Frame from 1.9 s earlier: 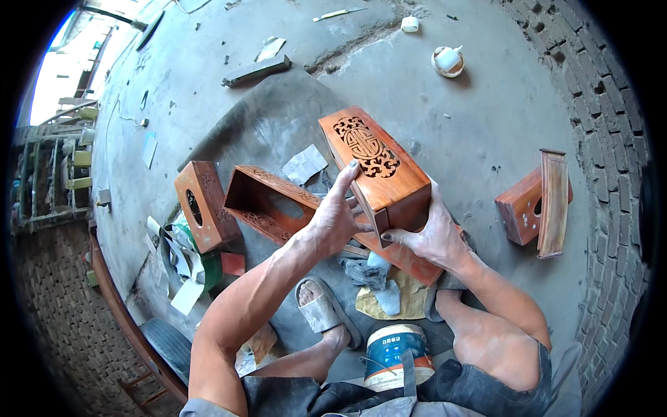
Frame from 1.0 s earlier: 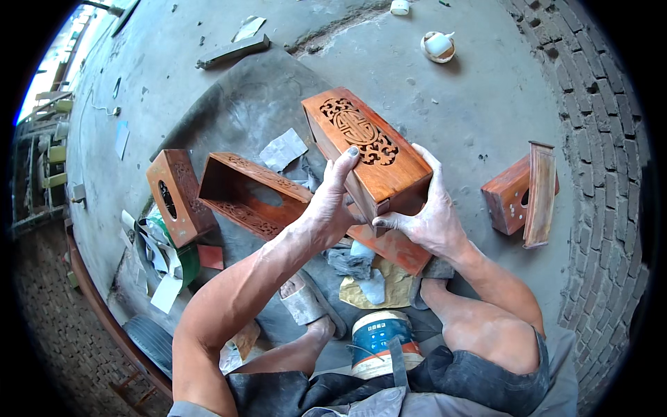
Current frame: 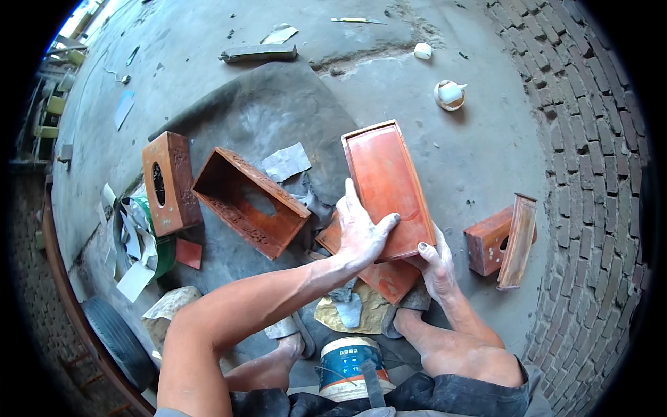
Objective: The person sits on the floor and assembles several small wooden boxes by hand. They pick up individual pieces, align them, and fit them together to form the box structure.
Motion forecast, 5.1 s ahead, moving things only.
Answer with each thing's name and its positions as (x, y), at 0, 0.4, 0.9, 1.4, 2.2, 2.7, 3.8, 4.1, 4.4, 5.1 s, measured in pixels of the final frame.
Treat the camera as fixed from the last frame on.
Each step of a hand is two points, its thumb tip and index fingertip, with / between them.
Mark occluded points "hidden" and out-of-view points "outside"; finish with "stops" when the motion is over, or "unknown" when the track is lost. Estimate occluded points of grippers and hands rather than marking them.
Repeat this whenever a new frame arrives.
carved wooden box with closed reddish base: (388, 191) (348, 162) (344, 153) stops
dusty gray-red wooden panel: (384, 273) (384, 273) (384, 273) (367, 255) (348, 301) (341, 293) (308, 288) stops
bright orange wooden panel marked 109: hidden hidden (390, 240) (390, 240) (390, 240) (390, 240) (337, 282) (334, 273) (331, 271) (329, 270)
left hand: (397, 216)/(345, 182) (336, 160)/(324, 152) (257, 199)/(253, 185) (294, 277)/(297, 271) (294, 284)/(304, 283) (293, 274)/(300, 271) (286, 266)/(292, 260) (289, 261)/(290, 253) (287, 260)/(287, 253) (284, 259)/(286, 254)
right hand: (424, 247)/(423, 221) (395, 203)/(381, 183) (397, 200)/(402, 181) (391, 292)/(396, 247) (396, 301)/(396, 282) (398, 282)/(400, 273) (381, 292)/(378, 287) (377, 284)/(374, 279) (374, 283)/(371, 276) (373, 280)/(368, 272)

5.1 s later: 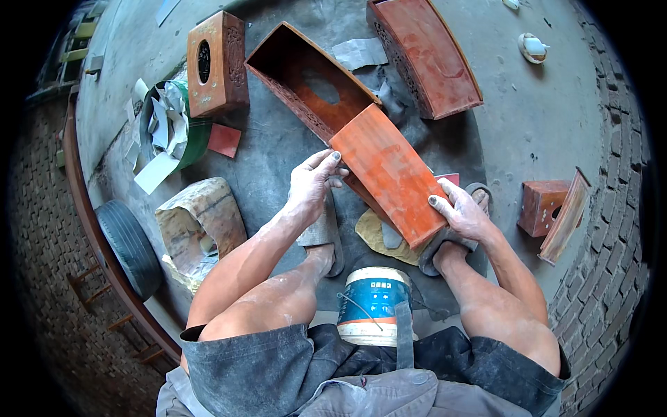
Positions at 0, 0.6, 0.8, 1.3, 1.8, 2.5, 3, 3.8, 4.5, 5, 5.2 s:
dusty gray-red wooden panel: (361, 193) (361, 193) (361, 193) (361, 193) (361, 193) (361, 193) (396, 193) (393, 186) (393, 174) (387, 170) (386, 167)
bright orange wooden panel marked 109: (389, 174) (388, 168) (386, 167) (382, 165) (391, 161) (385, 154) (455, 176) (458, 164) stops
left hand: (337, 155)/(338, 153) (337, 159)/(340, 155) (337, 160)/(340, 155) (329, 155)/(334, 154) (325, 151)/(329, 155) (322, 152)/(325, 156) (342, 168)/(336, 167) (343, 163)/(352, 163) (344, 155)/(354, 153) (340, 150)/(349, 150) (338, 147)/(346, 148)
right hand: (431, 199)/(426, 191) (429, 188)/(425, 181) (427, 186)/(421, 179) (422, 187)/(416, 179) (423, 192)/(416, 180) (420, 187)/(413, 178) (489, 192)/(486, 192) (438, 211)/(436, 209) (438, 202)/(435, 199) (435, 197)/(431, 193) (435, 193)/(430, 189)

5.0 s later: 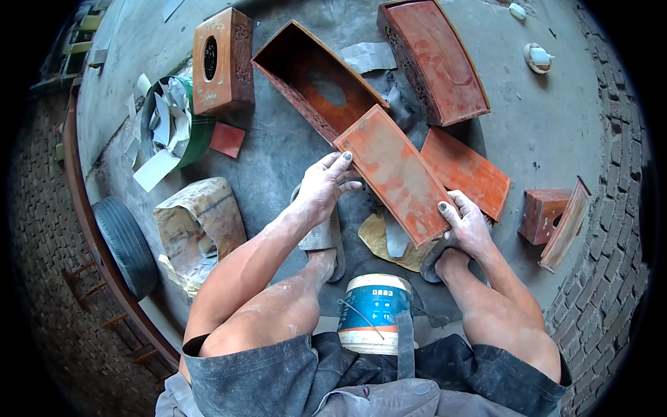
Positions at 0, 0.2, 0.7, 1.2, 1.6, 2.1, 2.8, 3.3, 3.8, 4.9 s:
dusty gray-red wooden panel: (396, 175) (395, 172) (386, 163) (383, 157) (377, 149) (383, 151) (396, 212) (390, 206) (395, 207) (365, 206)
bright orange wooden panel marked 109: (467, 172) (467, 172) (467, 172) (467, 172) (467, 172) (467, 172) (467, 172) (474, 175) (471, 184) (400, 183)
left hand: (348, 154)/(356, 155) (346, 150)/(354, 152) (340, 155)/(349, 155) (339, 154)/(347, 154) (338, 157)/(347, 156) (336, 151)/(346, 156) (334, 200)/(342, 191) (332, 188)/(335, 178) (337, 179)/(343, 169) (346, 156)/(357, 156)
right hand: (441, 204)/(437, 201) (441, 200)/(436, 196) (433, 190)/(429, 188) (428, 184)/(422, 183) (426, 177)/(421, 175) (430, 178)/(424, 177) (440, 225)/(440, 218) (473, 207)/(487, 178) (501, 214)/(497, 194) (431, 198)/(425, 181)

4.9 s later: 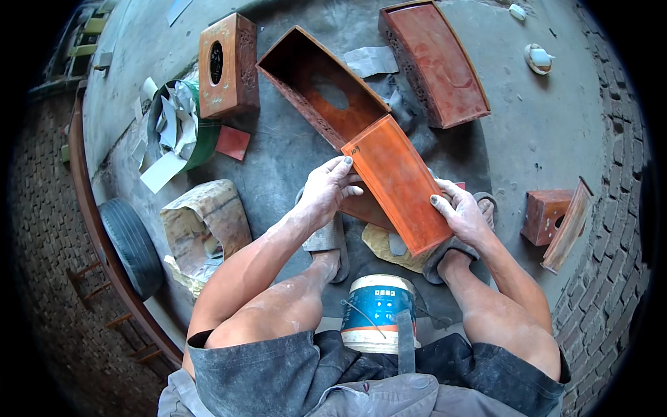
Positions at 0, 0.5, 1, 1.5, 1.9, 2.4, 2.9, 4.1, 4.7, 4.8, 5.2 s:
bright orange wooden panel marked 109: (400, 185) (395, 182) (395, 178) (398, 177) (393, 178) (390, 181) (390, 177) (394, 163) (382, 167) stops
right hand: (432, 199)/(426, 183) (429, 194)/(423, 177) (429, 191)/(422, 175) (427, 191)/(421, 175) (429, 188)/(423, 173) (432, 188)/(428, 173) (433, 186)/(429, 172) (427, 182)/(420, 167) (431, 183)/(427, 166) stops

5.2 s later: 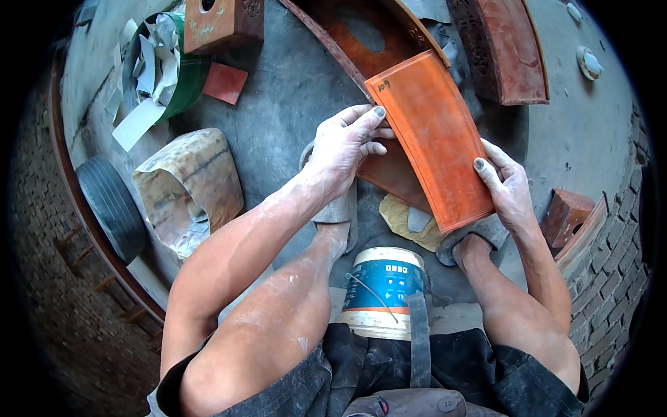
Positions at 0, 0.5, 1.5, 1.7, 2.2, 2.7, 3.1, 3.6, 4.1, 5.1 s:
bright orange wooden panel marked 109: (432, 139) (429, 139) (425, 138) (425, 139) (425, 138) (425, 138) (425, 140) (421, 127) stops
left hand: (379, 110)/(383, 111) (376, 112)/(381, 111) (363, 99)/(382, 110) (364, 99)/(381, 110) (368, 100)/(382, 110) (373, 103)/(381, 113) (371, 104)/(382, 112) (373, 104)/(383, 110) (383, 111)/(389, 115) (316, 64)/(305, 61)
right hand: (477, 163)/(472, 140) (472, 165)/(468, 141) (468, 165)/(463, 144) (466, 165)/(461, 144) (466, 164)/(462, 144) (466, 162)/(461, 144) (467, 163)/(462, 143) (465, 149)/(458, 131) (464, 141)/(457, 126) (467, 184)/(459, 176)

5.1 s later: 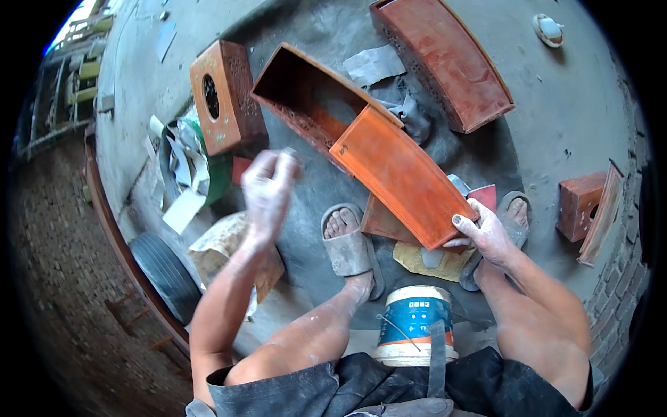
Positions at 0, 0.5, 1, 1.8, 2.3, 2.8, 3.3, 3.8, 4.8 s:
carved wooden tissue box shell with dark interior: (318, 102) (316, 114) (316, 115) (326, 107) (352, 128) (349, 128) (352, 132) (350, 138) (345, 141)
bright orange wooden panel marked 109: (402, 176) (400, 181) (385, 170) (370, 147) (407, 142) (392, 140) (366, 136) (365, 140) (345, 143)
left hand: (304, 156)/(299, 152) (267, 78)/(262, 80) (266, 76)/(261, 82) (265, 66)/(268, 82) (283, 90)/(288, 98) (275, 92)/(284, 88) (261, 91)/(287, 93) (262, 91)/(292, 97) (260, 97)/(279, 105)
right hand: (456, 216)/(452, 210) (453, 220)/(451, 214) (439, 207)/(437, 204) (460, 208)/(457, 198) (470, 151)/(460, 145) (455, 140)/(449, 133) (440, 131)/(439, 124) (452, 135)/(434, 122) (443, 147)/(432, 144)

